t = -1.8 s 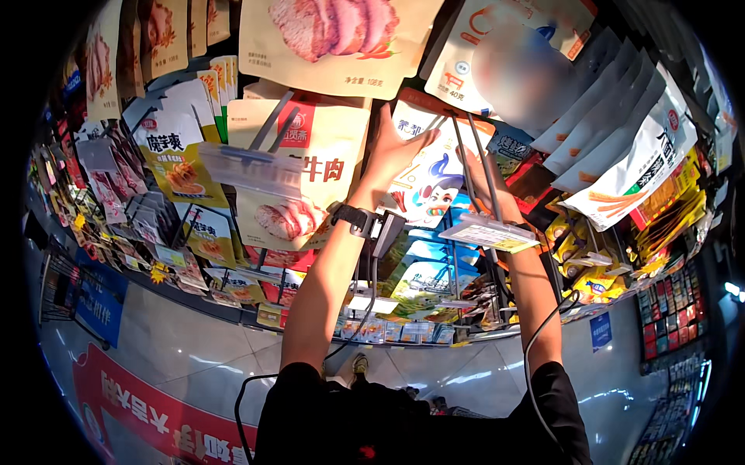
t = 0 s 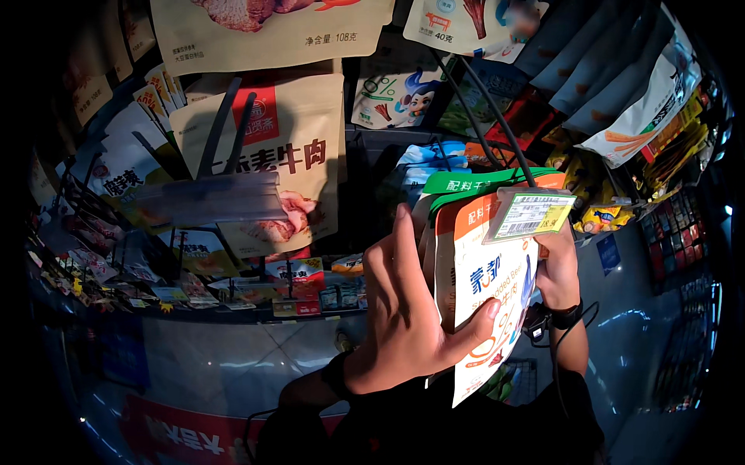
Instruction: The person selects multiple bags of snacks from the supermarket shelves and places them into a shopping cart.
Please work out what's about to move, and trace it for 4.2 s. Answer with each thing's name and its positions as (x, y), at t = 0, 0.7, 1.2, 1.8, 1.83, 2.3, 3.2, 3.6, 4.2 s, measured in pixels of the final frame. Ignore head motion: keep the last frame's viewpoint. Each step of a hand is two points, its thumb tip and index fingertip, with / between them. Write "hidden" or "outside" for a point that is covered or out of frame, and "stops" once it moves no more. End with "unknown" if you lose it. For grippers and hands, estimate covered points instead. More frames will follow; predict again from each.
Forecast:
stack of white shredded beef bags: (489, 285) (497, 324) (488, 357) (502, 402) (507, 405) (519, 424) (507, 417) (514, 395) (503, 388)
left hand: (492, 302)/(401, 210) (489, 332)/(428, 248) (475, 364)/(453, 292) (512, 387)/(505, 358) (515, 393)/(506, 361) (524, 434)/(525, 397) (507, 415)/(510, 401) (518, 391)/(515, 382) (493, 392)/(493, 380)
right hand: (532, 230)/(524, 200) (542, 264)/(526, 248) (535, 310)/(515, 303) (529, 393)/(523, 380) (531, 401)/(525, 386) (516, 439)/(514, 432) (511, 426)/(504, 422) (516, 401)/(510, 401) (505, 401)/(506, 397)

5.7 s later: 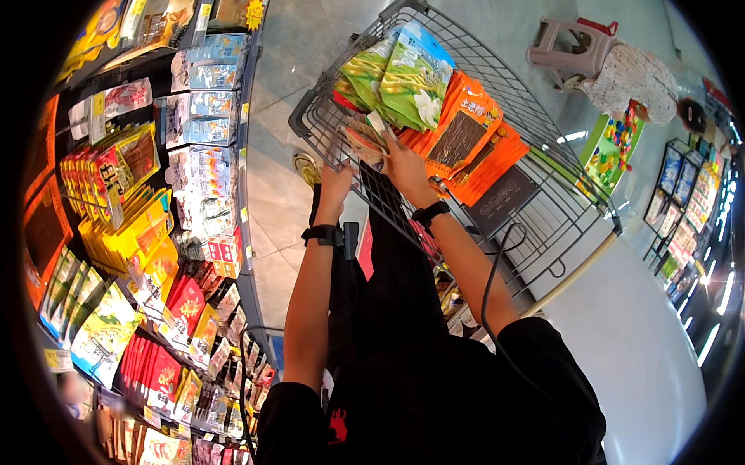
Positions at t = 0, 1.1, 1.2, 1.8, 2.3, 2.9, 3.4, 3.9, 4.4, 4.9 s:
stack of white shredded beef bags: (365, 142) (337, 133) (347, 140) (344, 147) (341, 153) (350, 138) (341, 143) (335, 149) (347, 164) (358, 170)
left hand: (344, 161)/(322, 144) (343, 162)/(334, 151) (342, 163)/(337, 154) (303, 148)/(267, 136) (306, 160)/(286, 143) (319, 139)/(315, 130) (295, 97)/(281, 88) (305, 111)/(303, 117) (312, 136)/(314, 140) (349, 162)/(352, 141)
right hand: (387, 160)/(388, 132) (347, 135)/(354, 115) (355, 122)/(363, 113) (378, 128)/(368, 135) (369, 160)/(366, 161) (374, 146)/(372, 150) (374, 127)/(364, 127) (357, 129)/(343, 133) (378, 150)/(360, 154) (386, 148)/(370, 152)

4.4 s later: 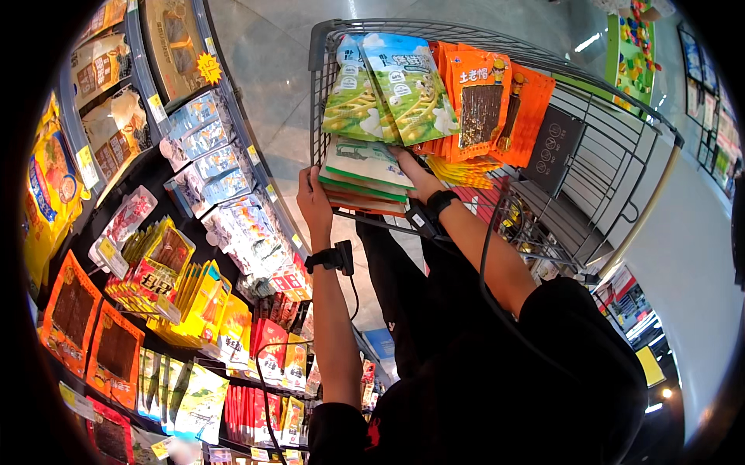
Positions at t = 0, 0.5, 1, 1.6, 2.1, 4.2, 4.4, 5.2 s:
stack of white shredded beef bags: (364, 177) (378, 179) (382, 176) (372, 168) (335, 148) (289, 189) (289, 189) (284, 213)
wire shopping cart: (489, 139) (489, 139) (489, 139) (489, 139) (489, 139) (430, 6) (429, 26) (417, 103)
left hand: (314, 168)/(319, 168) (359, 186)/(351, 166) (359, 183)/(374, 168) (347, 173)/(357, 155) (328, 152)/(335, 138) (230, 378)/(228, 374) (222, 398)/(216, 395) (276, 259)/(262, 233)
right hand: (392, 146)/(376, 157) (398, 143)/(384, 152) (388, 142)/(378, 151) (376, 144)/(372, 149) (364, 138)/(356, 132) (435, 159)/(436, 149) (440, 186)/(430, 174) (310, 205)/(287, 187)

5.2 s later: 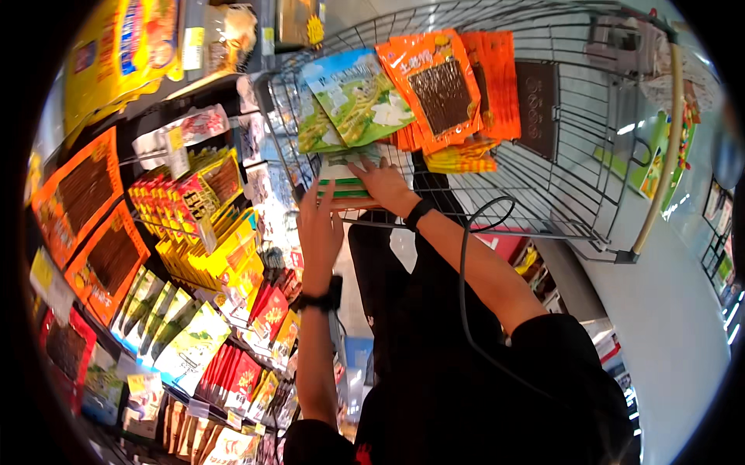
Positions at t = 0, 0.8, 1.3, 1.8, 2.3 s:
stack of white shredded beef bags: (348, 181) (356, 186) (368, 186) (368, 181) (354, 183)
left hand: (333, 215)/(333, 188) (335, 174)/(305, 157) (347, 203)/(349, 187) (359, 197)/(360, 185) (334, 200)/(331, 190)
right hand: (368, 184)/(353, 163) (370, 155)/(377, 158) (376, 144)/(380, 144) (380, 140)/(379, 134) (369, 162)/(347, 152)

